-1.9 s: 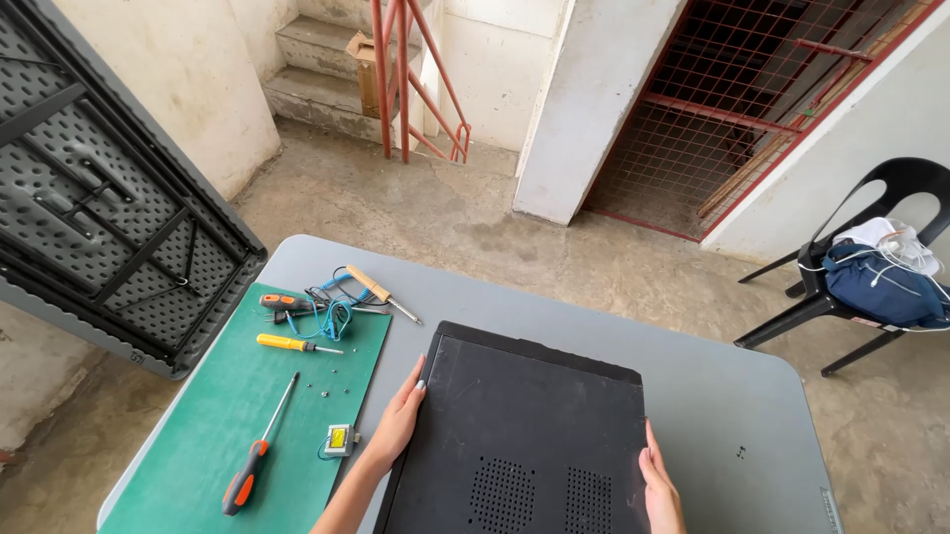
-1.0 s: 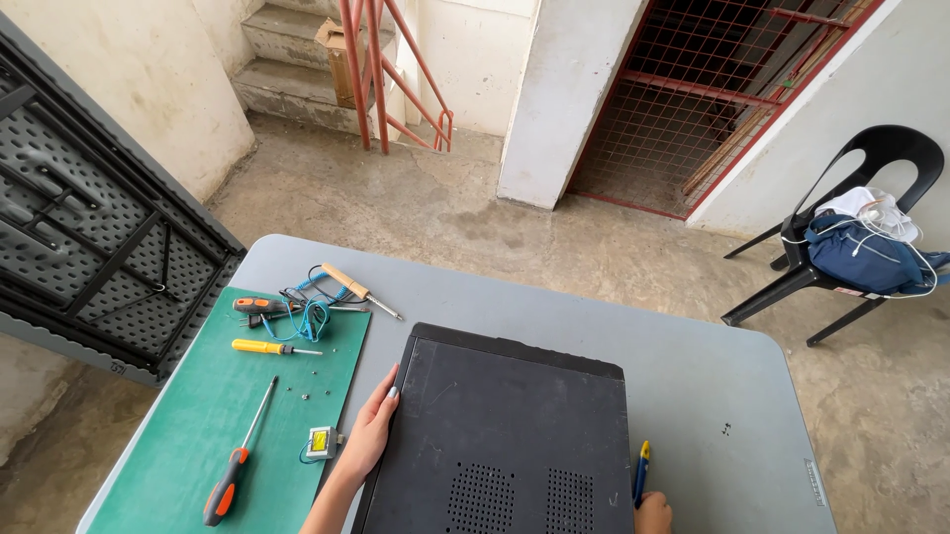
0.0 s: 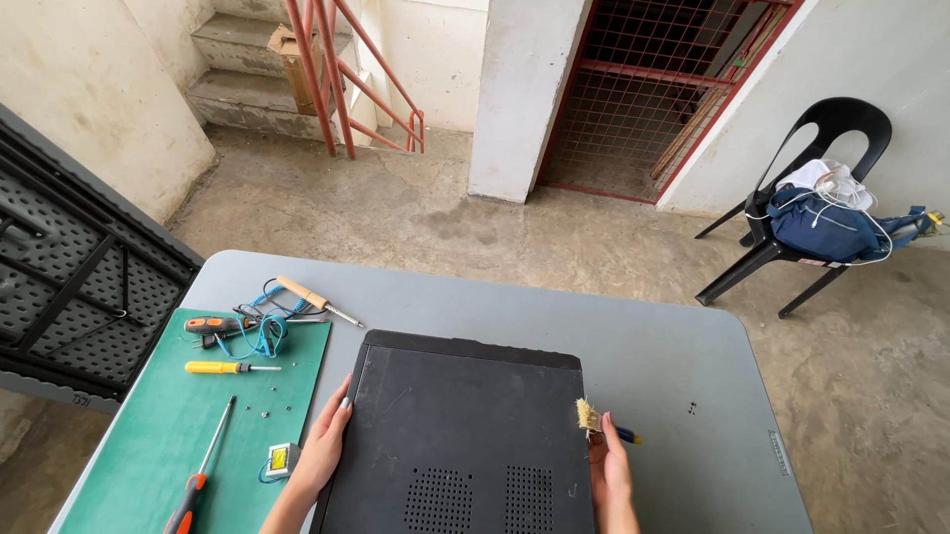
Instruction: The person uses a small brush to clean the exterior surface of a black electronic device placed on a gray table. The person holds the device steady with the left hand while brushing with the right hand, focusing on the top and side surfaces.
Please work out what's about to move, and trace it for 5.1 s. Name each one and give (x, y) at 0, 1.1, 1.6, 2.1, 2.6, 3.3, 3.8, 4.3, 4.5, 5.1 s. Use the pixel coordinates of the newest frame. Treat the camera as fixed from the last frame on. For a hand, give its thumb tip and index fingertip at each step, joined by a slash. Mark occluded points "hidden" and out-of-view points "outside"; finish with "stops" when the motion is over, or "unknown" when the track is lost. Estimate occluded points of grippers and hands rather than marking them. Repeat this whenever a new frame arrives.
small brush with blue and yellow handle: (606, 426) (611, 405) (615, 429) (620, 457) (615, 484) (627, 527) (617, 531) outside outside outside
left hand: (344, 406)/(352, 374) (347, 400)/(356, 398) (345, 402)/(356, 409) (341, 401)/(358, 416) (341, 400)/(358, 416) (347, 397)/(355, 402) (345, 393)/(357, 398) stops
right hand: (606, 414)/(596, 416) (600, 396)/(602, 391) (583, 419)/(592, 418) (581, 444)/(590, 444) (583, 469)/(592, 470) (582, 512)/(595, 515) unknown

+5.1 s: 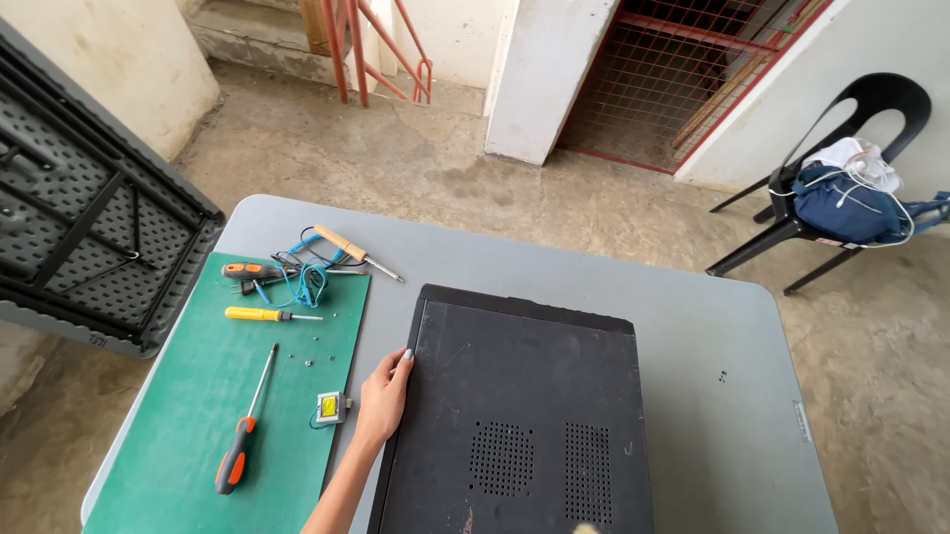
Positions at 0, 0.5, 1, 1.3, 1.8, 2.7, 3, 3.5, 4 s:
small brush with blue and yellow handle: (496, 504) (429, 507) (671, 512) (459, 487) (507, 466) (588, 432) (489, 422) (626, 413) (605, 383)

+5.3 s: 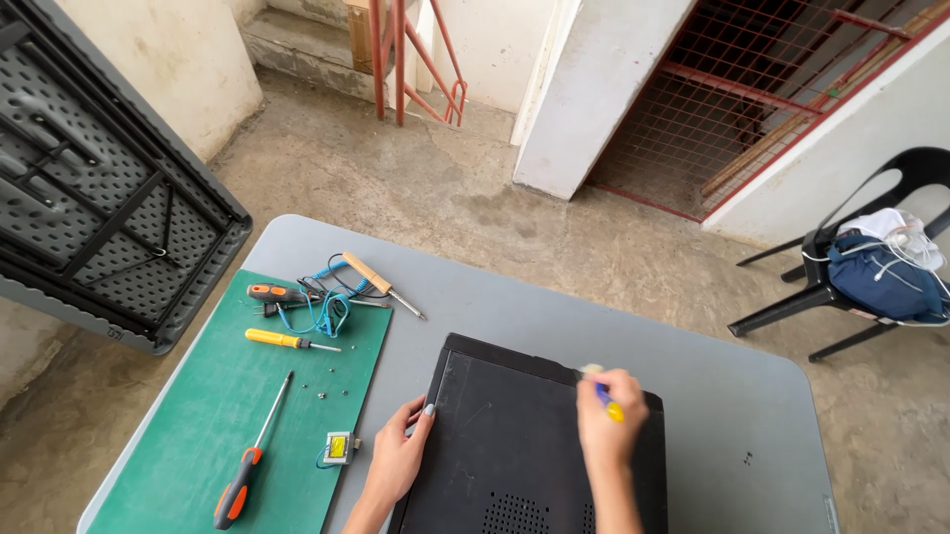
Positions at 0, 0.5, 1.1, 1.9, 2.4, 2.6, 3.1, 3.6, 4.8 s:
small brush with blue and yellow handle: (604, 395) (554, 362) (480, 384) (483, 419) (546, 439) (461, 449) (601, 474) (532, 512) outside
left hand: (427, 410)/(427, 397) (422, 407)/(426, 397) (417, 405)/(427, 396) (410, 410)/(417, 422) (409, 405)/(428, 395) (410, 409)/(426, 395) (412, 406)/(435, 415) (413, 408)/(410, 435) (414, 407)/(427, 431)
right hand: (592, 384)/(593, 383) (525, 344)/(530, 354) (452, 367)/(462, 376) (451, 403)/(451, 406) (528, 431)/(528, 429) (439, 437)/(441, 441) (586, 459)/(586, 464) (499, 491)/(502, 488) outside

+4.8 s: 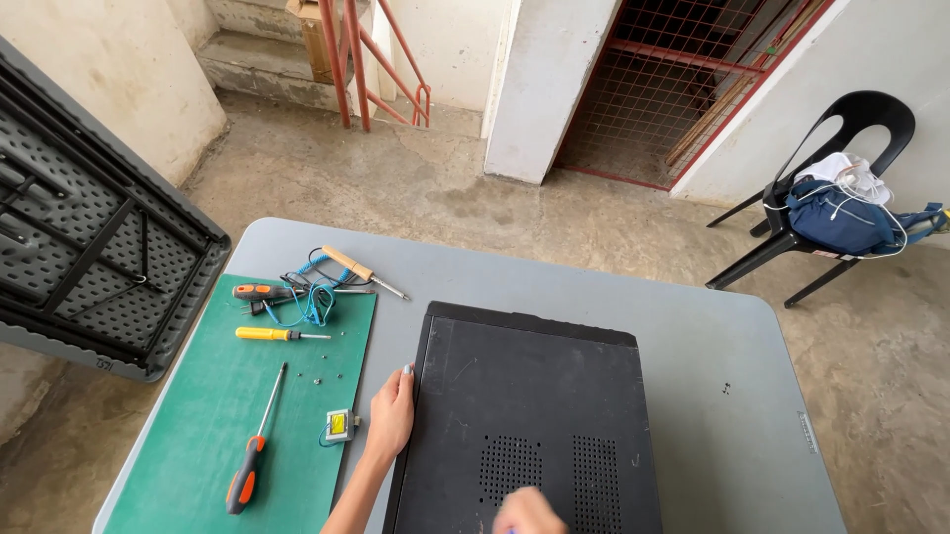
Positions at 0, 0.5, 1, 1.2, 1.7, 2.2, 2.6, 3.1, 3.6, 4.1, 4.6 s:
small brush with blue and yellow handle: (512, 530) outside outside (490, 528) (633, 514) (520, 505) (538, 496) (588, 468) (538, 455) (588, 433) (531, 431)
left hand: (404, 370)/(419, 391) (398, 370)/(418, 386) (402, 372)/(420, 368) (403, 371)/(420, 368) (404, 372)/(421, 384) (404, 373)/(421, 388) (404, 372)/(422, 372) (405, 373)/(423, 368) (405, 373)/(426, 376) (406, 373)/(425, 370) (404, 374)/(422, 368)

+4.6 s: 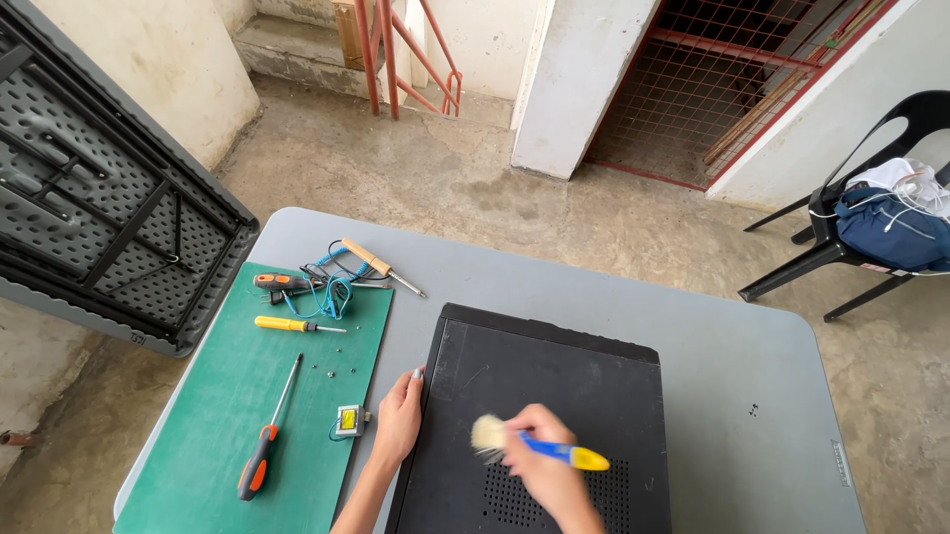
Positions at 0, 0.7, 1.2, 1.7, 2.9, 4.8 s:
small brush with blue and yellow handle: (539, 446) (544, 396) (546, 383) (621, 359) (510, 331) hidden
left hand: (413, 378)/(432, 372) (426, 375)/(430, 370) (427, 375)/(430, 369) (426, 375)/(429, 368) (407, 376)/(426, 370) (430, 414)/(418, 399)
right hand: (508, 433)/(511, 436) (536, 389)/(539, 390) (520, 371)/(522, 375) (605, 360)/(605, 357) (493, 330)/(492, 331) unknown

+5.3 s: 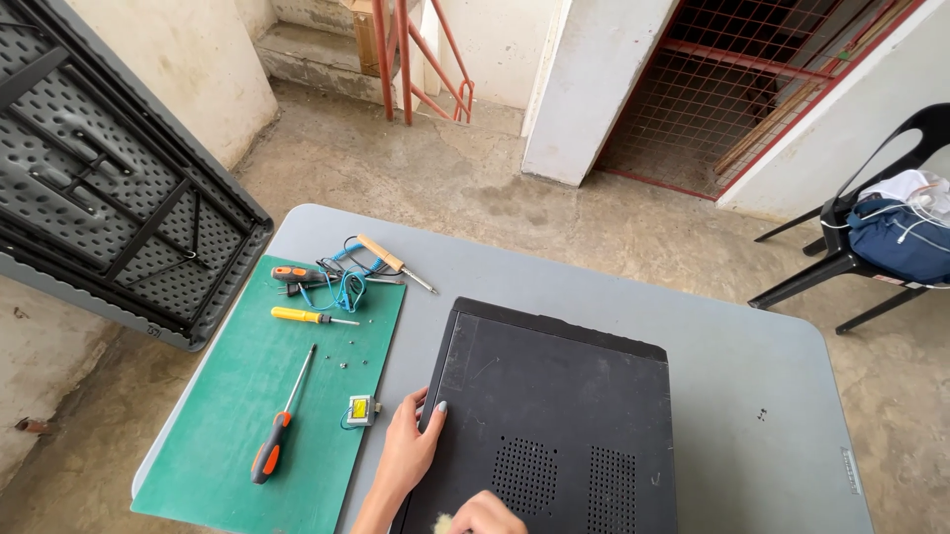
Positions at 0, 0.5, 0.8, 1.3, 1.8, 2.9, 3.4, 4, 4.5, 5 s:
small brush with blue and yellow handle: hidden hidden (513, 515) (709, 504) (574, 478) (670, 429) (509, 425) (708, 393) (552, 360) (606, 341)

